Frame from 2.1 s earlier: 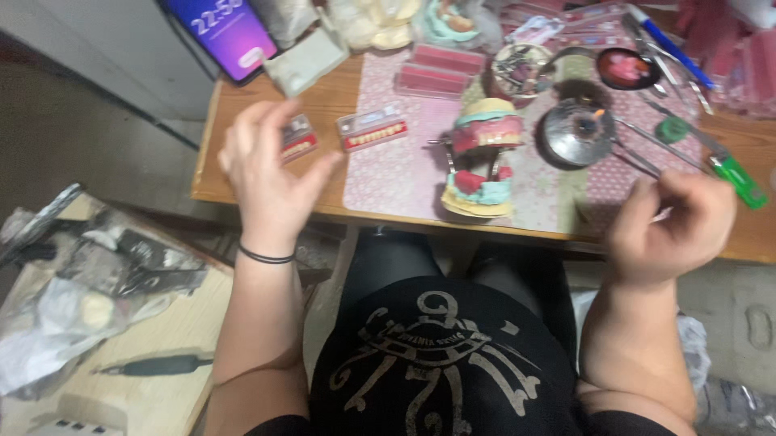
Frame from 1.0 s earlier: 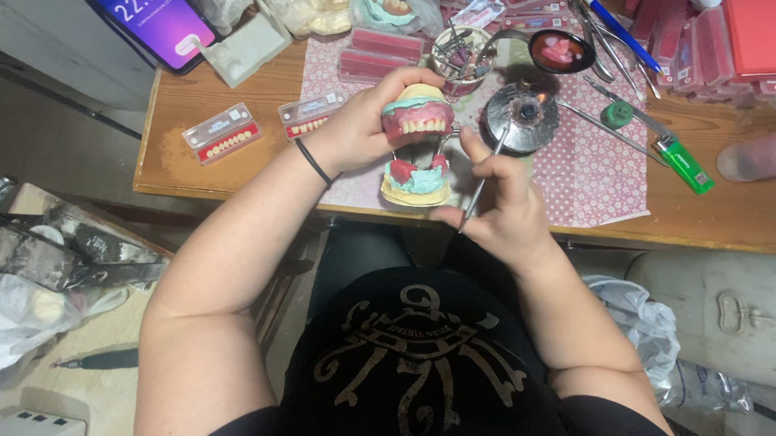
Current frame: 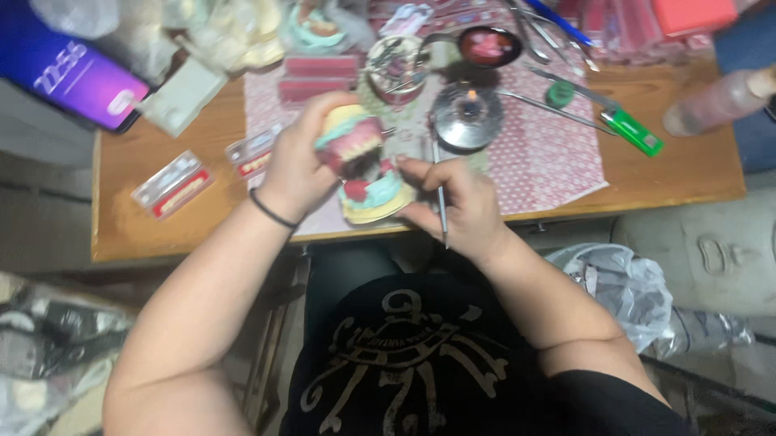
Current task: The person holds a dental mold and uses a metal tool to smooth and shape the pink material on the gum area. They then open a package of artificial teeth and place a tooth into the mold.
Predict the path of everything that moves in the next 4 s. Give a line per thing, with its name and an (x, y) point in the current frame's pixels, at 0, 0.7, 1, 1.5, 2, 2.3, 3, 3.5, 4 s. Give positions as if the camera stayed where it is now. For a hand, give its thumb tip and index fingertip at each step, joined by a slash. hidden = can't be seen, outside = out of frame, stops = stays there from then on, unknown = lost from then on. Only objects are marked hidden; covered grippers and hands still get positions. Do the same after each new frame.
dental mold on hinged articulator: (361, 165) (343, 141) (347, 136) stops
metal wax carving tool: (440, 194) (541, 120) (521, 125) (547, 132) stops
clear pink artificial teeth case: hidden hidden hidden hidden hidden (616, 25) (617, 46) (657, 53) (632, 25)
left hand: (371, 148)/(357, 98) (339, 129)/(294, 59) (300, 138)/(269, 50) (274, 82)/(259, 49) (266, 43)/(262, 10) (265, 46)/(253, 17) (263, 42)/(246, 16) (263, 44)/(245, 18) (266, 44)/(253, 21)
right hand: (392, 213)/(429, 188) (556, 129)/(552, 125) (546, 130)/(532, 124) (611, 56)/(613, 55) (573, 8)/outside (634, 43)/(624, 26) (664, 41)/(652, 38) (685, 54)/(694, 56) (644, 42)/(654, 29)

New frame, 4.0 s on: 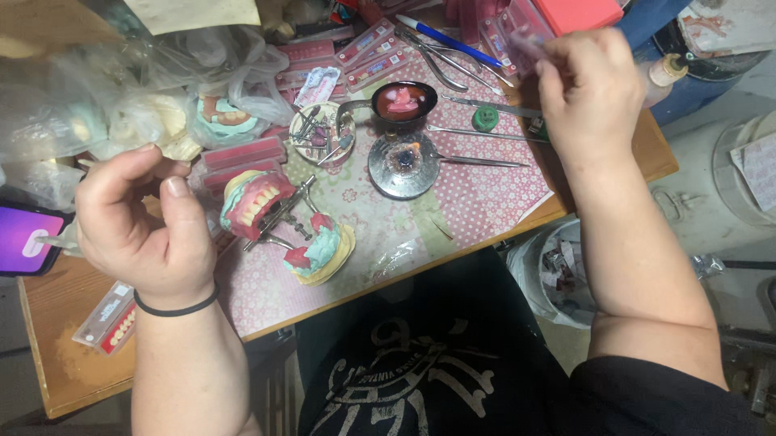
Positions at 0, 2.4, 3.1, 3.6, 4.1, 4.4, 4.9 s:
clear pink artificial teeth case: hidden (495, 52) (510, 61) (559, 40) hidden hidden hidden
left hand: (168, 176)/(146, 158) (168, 175)/(175, 164) (169, 174)/(173, 161) (171, 174)/(177, 164) (172, 173)/(180, 165) stops
right hand: (546, 64)/(552, 52) (517, 34)/(492, 53) (518, 36)/(513, 42) outside/(556, 40) (530, 35)/(534, 13) (496, 49)/(503, 31) (523, 67)/(534, 20)

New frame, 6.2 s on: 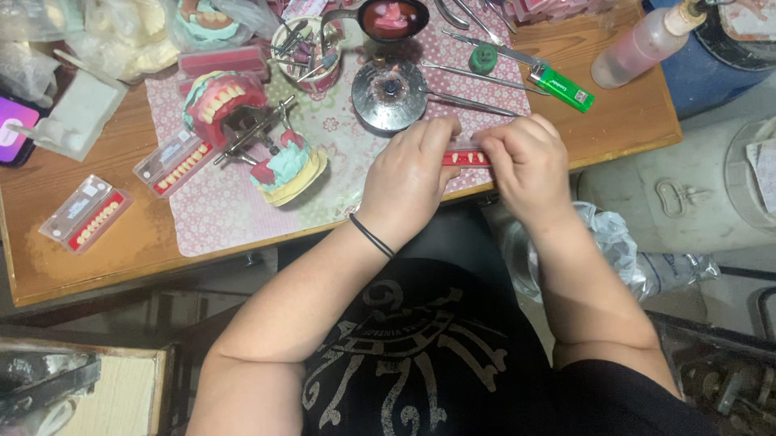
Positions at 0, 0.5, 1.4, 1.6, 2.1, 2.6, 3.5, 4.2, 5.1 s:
dental mold on hinged articulator: (255, 136) (255, 136) (255, 136) (255, 136) (255, 136) (255, 136) (255, 136) (255, 136) (268, 145)
metal wax carving tool: (475, 105) (475, 105) (475, 105) (475, 105) (475, 105) (475, 105) (475, 105) (458, 104) (458, 111)
clear pink artificial teeth case: (466, 156) (468, 154) (469, 158) (461, 157) (463, 159) outside hidden hidden hidden
left hand: (459, 170)/(453, 134) (460, 166)/(450, 158) (462, 170)/(449, 164) (460, 176)/(446, 172) (461, 186)/(452, 185) (439, 213)/(432, 210) (231, 210)/(223, 212) (188, 195)/(186, 195) (325, 199)/(282, 163)
right hand: (481, 138)/(476, 132) (480, 134)/(484, 133) (476, 138)/(479, 133) (470, 158)/(473, 153) (476, 170)/(476, 166) (548, 50)/(557, 33) (316, 206)/(309, 135) (472, 112)/(477, 112) (440, 103)/(437, 89)

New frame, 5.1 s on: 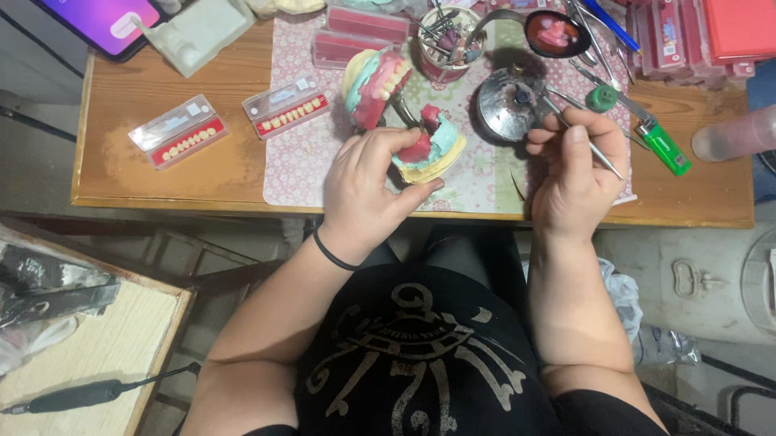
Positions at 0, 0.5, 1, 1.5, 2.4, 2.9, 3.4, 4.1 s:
metal wax carving tool: (584, 139) (558, 175) (475, 215) (474, 216) (454, 211) (458, 210) (445, 206) (476, 210)
left hand: (436, 186)/(416, 139) (441, 179)/(423, 132) (428, 174)/(423, 132) (426, 173)/(423, 131) (424, 183)/(423, 133) (421, 181)/(423, 136) (413, 187)/(415, 137) (418, 183)/(416, 135)
right hand: (576, 127)/(571, 113) (533, 153)/(529, 141) (442, 189)/(467, 203) (439, 185)/(462, 207) (435, 189)/(450, 208) (432, 180)/(449, 200) (421, 175)/(433, 197) (438, 175)/(462, 194)

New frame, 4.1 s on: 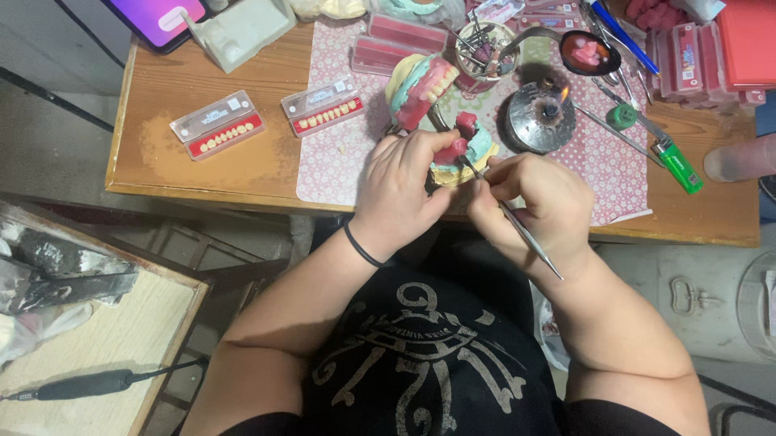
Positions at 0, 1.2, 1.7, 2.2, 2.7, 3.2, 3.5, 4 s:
metal wax carving tool: (509, 214) (517, 207) (473, 215) (482, 207) (492, 207) (587, 211) (683, 182) (678, 176)
small piece of pink wax: (456, 148) (456, 148) (456, 148) (456, 148) (451, 145) (462, 147) (516, 102) (584, 45)
left hand: (449, 187)/(453, 141) (449, 183)/(453, 140) (451, 182)/(454, 139) (457, 181)/(452, 138) (441, 157)/(451, 123) (455, 161)/(460, 149) (562, 32)/(558, 44) (586, 34)/(588, 24)
right hand: (474, 180)/(497, 199) (472, 171)/(491, 187) (457, 180)/(471, 204) (457, 179)/(471, 194) (462, 186)/(476, 194) (551, 179)/(570, 189) (664, 142)/(679, 160) (655, 144)/(671, 163)

